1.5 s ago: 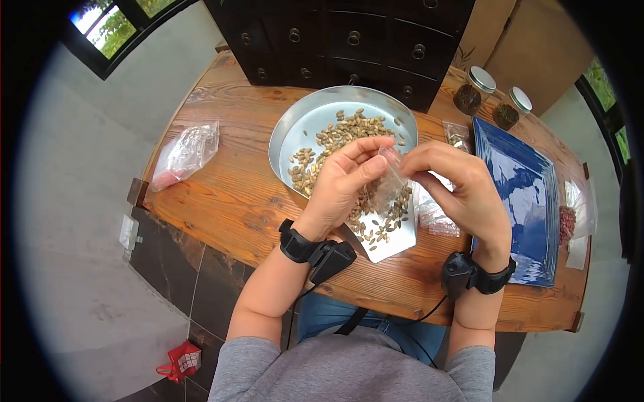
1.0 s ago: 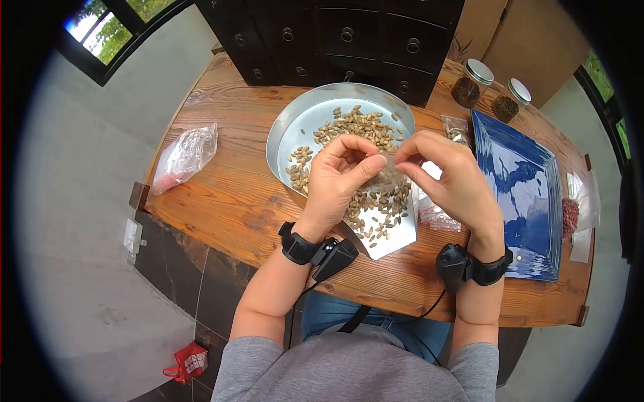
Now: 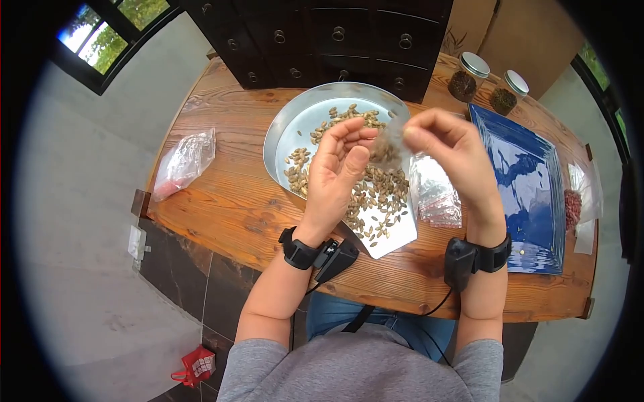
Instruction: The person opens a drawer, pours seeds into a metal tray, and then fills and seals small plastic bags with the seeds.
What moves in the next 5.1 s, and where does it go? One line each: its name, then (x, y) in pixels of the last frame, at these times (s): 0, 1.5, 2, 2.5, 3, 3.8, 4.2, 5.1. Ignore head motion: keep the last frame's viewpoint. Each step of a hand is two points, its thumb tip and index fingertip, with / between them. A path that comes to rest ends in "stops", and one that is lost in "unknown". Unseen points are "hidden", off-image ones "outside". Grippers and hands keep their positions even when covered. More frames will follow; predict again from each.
small clear zip bag of seeds: (387, 144) (368, 165) (475, 135) (463, 146) stops
left hand: (371, 150)/(367, 126) (355, 145)/(358, 143) (390, 167)/(391, 154) (406, 195)/(408, 184) (461, 234)/(459, 209) (474, 236)/(466, 204) (472, 233)/(462, 201) (314, 133)/(320, 116)
right hand: (405, 136)/(402, 135) (402, 152)/(408, 150) (506, 136)/(502, 139) (494, 150)/(498, 136) (477, 201)/(471, 190) (492, 196)/(485, 181) (467, 201)/(467, 183) (408, 244)/(393, 237)

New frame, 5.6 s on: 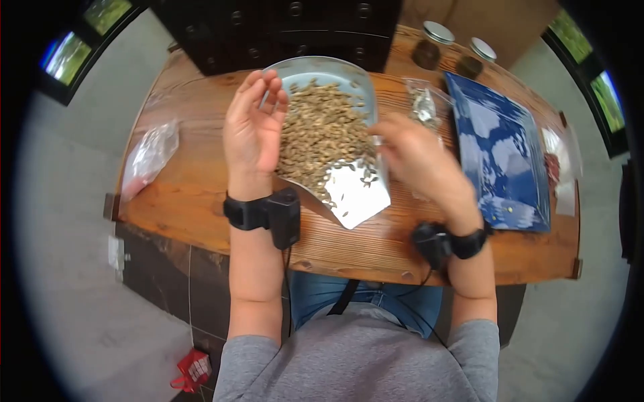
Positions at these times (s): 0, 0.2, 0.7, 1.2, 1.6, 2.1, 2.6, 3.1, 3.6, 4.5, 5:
small clear zip bag: hidden hidden (414, 151) (414, 148) (411, 152) (395, 149) (377, 143) (374, 124) (390, 119) (373, 131) (381, 134)
left hand: (258, 85)/(257, 74) (259, 90)/(257, 81) (293, 92)/(294, 83) (326, 102)/(332, 95) (344, 111)/(350, 106) (393, 156)/(391, 127) (361, 119)/(358, 123) (376, 131)/(378, 128) (373, 129)/(377, 133) (368, 137)/(368, 143) (392, 164)/(386, 103)
right hand: (383, 149)/(373, 132) (425, 154)/(422, 137) (426, 165)/(429, 159) (428, 157)/(432, 150) (424, 168)/(429, 165) (406, 158)/(408, 161) (397, 137)/(388, 139) (389, 129)/(389, 132) (377, 141)/(389, 140) (389, 131)/(393, 126) (381, 128)/(386, 123)

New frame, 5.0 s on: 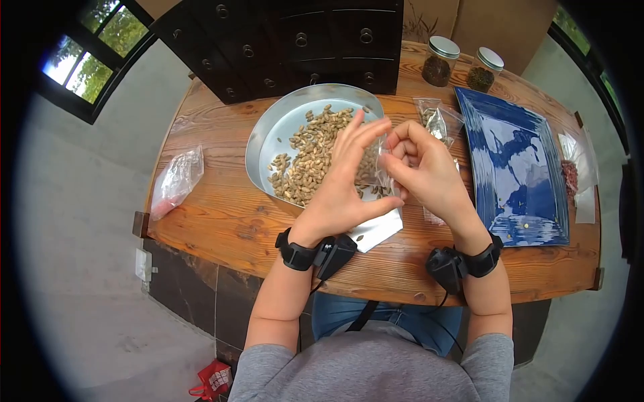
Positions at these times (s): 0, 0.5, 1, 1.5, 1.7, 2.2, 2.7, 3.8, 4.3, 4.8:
small clear zip bag: (385, 164) (359, 163) (280, 139) (289, 142) (303, 142) (326, 150) (348, 164) (343, 152) stops
left hand: (397, 192)/(388, 134) (380, 168)/(369, 138) (291, 122)/(269, 102) (311, 128)/(294, 113) (327, 134)/(310, 116) (344, 153)/(333, 138) (371, 173)/(366, 148) (367, 161)/(351, 126) stops
right hand: (386, 158)/(391, 152) (377, 155)/(387, 148) (361, 184)/(354, 156) (345, 185)/(334, 168) (343, 175)/(338, 166) (347, 141)/(348, 136) (345, 144)/(341, 138) (341, 148)/(338, 136) (342, 153)/(335, 137) (336, 141)/(326, 133)

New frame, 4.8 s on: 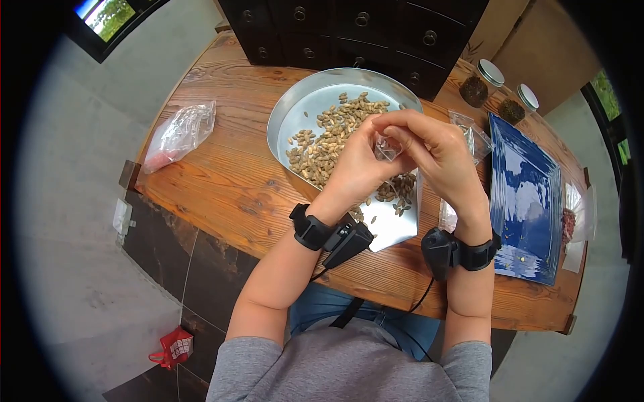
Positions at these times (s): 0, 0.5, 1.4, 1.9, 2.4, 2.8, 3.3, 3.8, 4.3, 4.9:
small clear zip bag: (386, 149) (355, 130) (377, 139) (386, 152) (379, 134) (388, 134) (356, 117) (342, 118) (378, 139) (386, 152)
left hand: (411, 162)/(402, 124) (384, 120)/(368, 96) (397, 152)/(391, 119) (407, 170)/(406, 129) (406, 155)/(395, 107) (419, 165)/(387, 98) (378, 121)/(371, 105) (371, 109)/(362, 100) (398, 144)/(390, 139) (413, 165)/(408, 137)
right hand: (393, 134)/(384, 123) (388, 162)/(381, 140) (404, 132)/(401, 121) (402, 154)/(395, 138) (388, 153)/(396, 146) (416, 129)/(412, 120) (416, 118)/(415, 102) (380, 170)/(374, 161) (408, 126)/(406, 114) (406, 154)/(399, 137)

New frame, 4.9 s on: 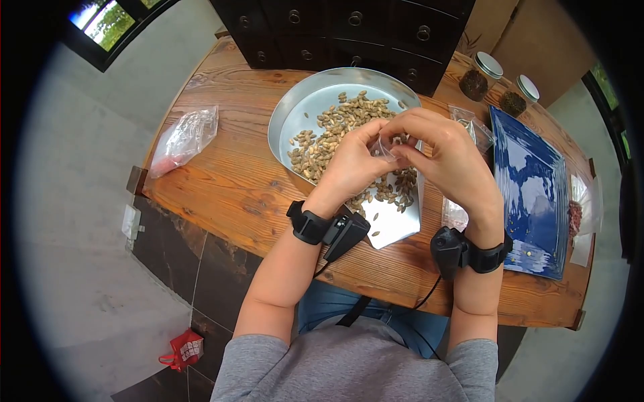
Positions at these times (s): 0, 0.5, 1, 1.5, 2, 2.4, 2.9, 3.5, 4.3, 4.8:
small clear zip bag: (383, 149) (380, 139) (397, 123) (387, 137) (366, 136) (315, 109) (341, 118) (387, 155) (383, 149) (385, 131)
left hand: (411, 161)/(405, 133) (405, 147)/(394, 123) (396, 130)/(387, 111) (396, 130)/(399, 115) (388, 143)/(390, 121) (336, 95)/(324, 81) (369, 114)/(359, 95) (410, 164)/(408, 147) (409, 157)/(406, 126) (379, 118)/(386, 112)
right hand: (402, 150)/(394, 133) (398, 138)/(400, 127) (418, 120)/(418, 113) (407, 121)/(406, 118) (398, 129)/(392, 118) (369, 192)/(353, 162) (392, 141)/(384, 132) (405, 147)/(395, 140) (404, 142)/(401, 127) (401, 121)/(407, 116)

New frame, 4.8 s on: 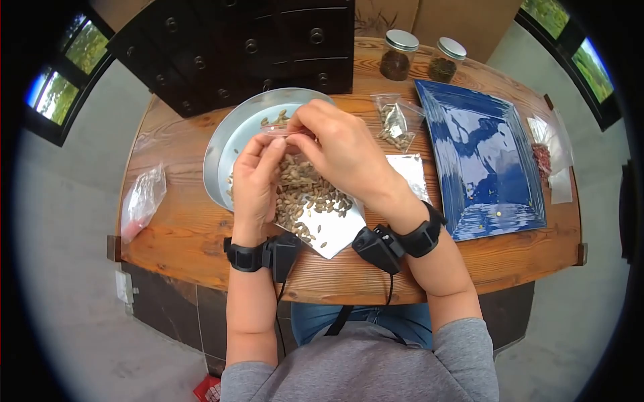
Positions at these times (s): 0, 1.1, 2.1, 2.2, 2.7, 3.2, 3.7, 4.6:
small clear zip bag: (287, 151) (288, 157) (289, 156) (291, 159) (292, 167) (294, 156) (361, 101) (373, 139)
left hand: (279, 141)/(287, 131) (280, 140)/(287, 137) (282, 141)/(285, 131) (287, 145)/(288, 135) (290, 148)/(291, 136) (282, 144)/(287, 140) (243, 135)/(250, 128) (254, 135)/(259, 126)
right hand: (295, 137)/(301, 130) (294, 137)/(299, 139) (305, 137)/(312, 134) (303, 139)/(310, 136) (304, 143)/(309, 139) (311, 128)/(318, 127) (385, 79)/(384, 81) (399, 146)/(405, 136)

